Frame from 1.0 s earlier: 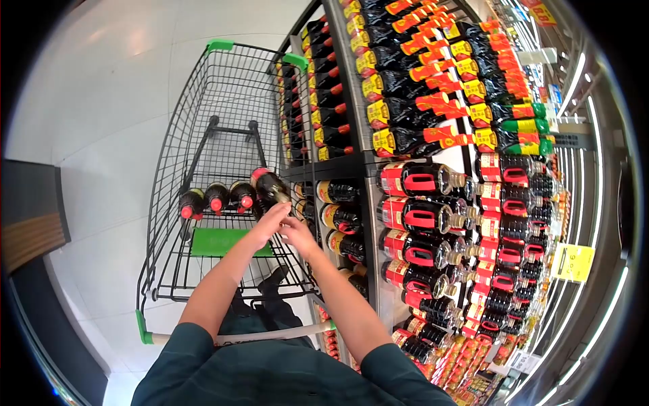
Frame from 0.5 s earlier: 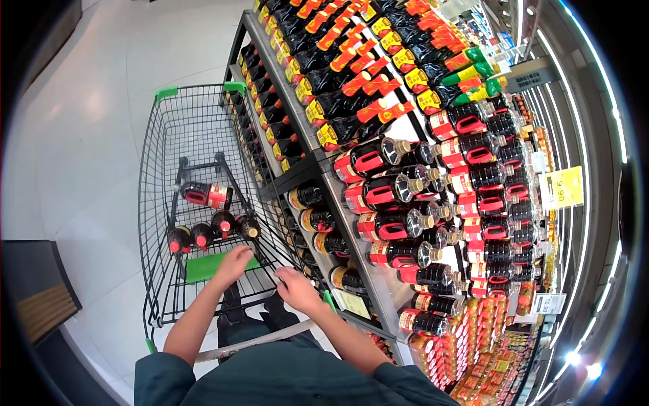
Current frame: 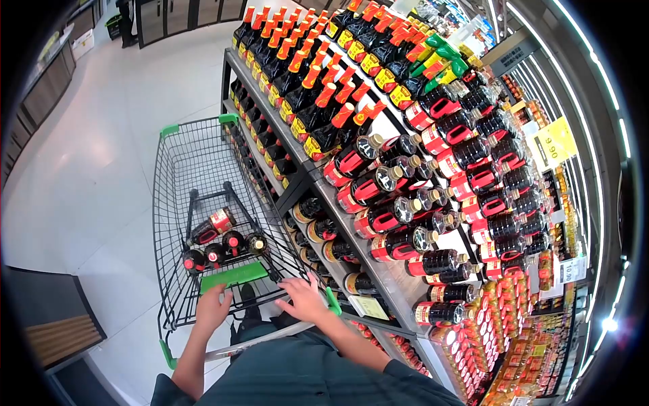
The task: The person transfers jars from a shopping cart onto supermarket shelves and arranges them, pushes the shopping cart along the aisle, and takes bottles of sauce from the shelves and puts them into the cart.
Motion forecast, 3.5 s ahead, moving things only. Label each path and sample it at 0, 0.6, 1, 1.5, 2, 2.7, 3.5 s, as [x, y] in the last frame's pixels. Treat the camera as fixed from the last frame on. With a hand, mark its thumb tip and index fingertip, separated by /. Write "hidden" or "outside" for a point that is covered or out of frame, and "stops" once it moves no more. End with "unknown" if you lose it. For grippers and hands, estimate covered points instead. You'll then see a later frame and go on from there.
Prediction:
large dark sauce bottle with red label and handle: [212, 227] [212, 227] [212, 227] [212, 227] [212, 227] [208, 204] [215, 184]
wire shopping cart with green trim: [216, 231] [220, 235] [225, 237] [226, 235] [206, 217] [196, 196] [198, 190]
left hand: [231, 295]/[225, 286] [226, 297]/[222, 301] [232, 292]/[226, 297] [235, 282]/[229, 287] [195, 232]/[193, 234] [195, 213]/[186, 207] [209, 181]/[199, 175]
right hand: [278, 301]/[281, 286] [286, 299]/[282, 285] [292, 290]/[287, 279] [290, 279]/[288, 271] [256, 276]/[258, 265] [238, 254]/[238, 241] [223, 250]/[227, 240]

